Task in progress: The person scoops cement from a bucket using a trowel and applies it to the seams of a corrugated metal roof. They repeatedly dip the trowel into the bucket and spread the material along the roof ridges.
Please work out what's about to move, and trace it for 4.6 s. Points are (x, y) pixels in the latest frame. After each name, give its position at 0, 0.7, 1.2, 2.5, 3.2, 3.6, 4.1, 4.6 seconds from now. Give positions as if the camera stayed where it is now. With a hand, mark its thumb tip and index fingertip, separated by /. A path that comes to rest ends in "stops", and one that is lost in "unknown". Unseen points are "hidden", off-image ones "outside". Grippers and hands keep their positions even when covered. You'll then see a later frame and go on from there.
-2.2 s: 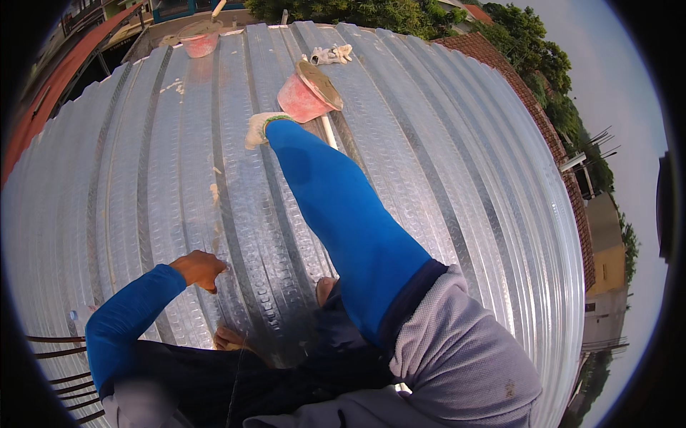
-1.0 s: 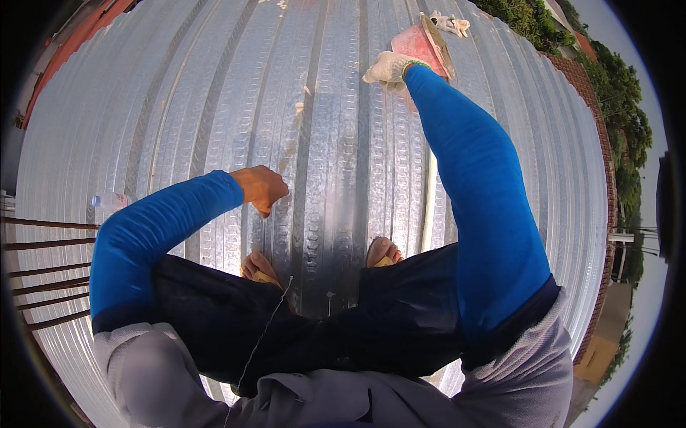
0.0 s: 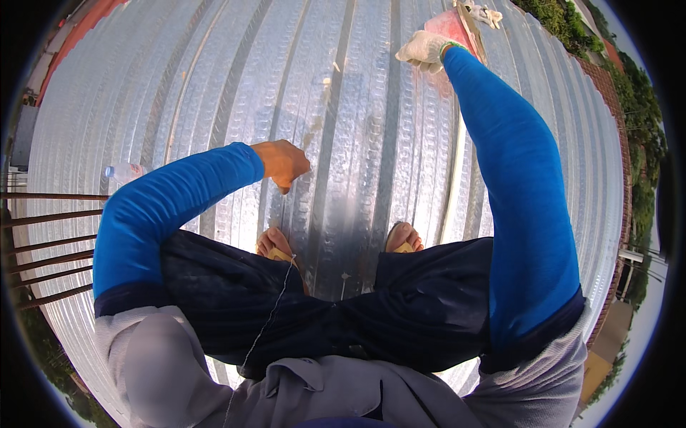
right hand: (398, 57)/(410, 61) (393, 62)/(401, 57) (394, 61)/(403, 60) (389, 62)/(396, 56) (394, 59)/(401, 54) (394, 60)/(399, 52) stops

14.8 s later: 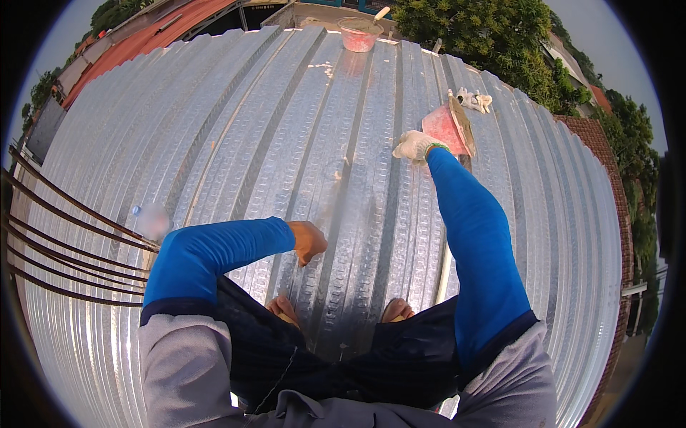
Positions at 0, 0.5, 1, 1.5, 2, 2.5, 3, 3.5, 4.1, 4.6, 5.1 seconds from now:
left hand: (301, 264)/(309, 252) (300, 264)/(308, 253) (299, 264)/(308, 252) (299, 264)/(308, 253) (299, 264)/(308, 252) (338, 257)/(344, 244) (358, 259)/(366, 246) (363, 258)/(371, 247) (370, 257)/(377, 247) (358, 254)/(365, 247) (329, 249)/(335, 239)
right hand: (397, 155)/(403, 148) (397, 156)/(402, 148) (396, 155)/(402, 147) (398, 156)/(404, 151) (397, 156)/(402, 150) (412, 153)/(416, 155) (421, 154)/(425, 154) (416, 149)/(420, 149) (420, 151)/(424, 151) (415, 147)/(417, 149) (402, 145)/(406, 143)

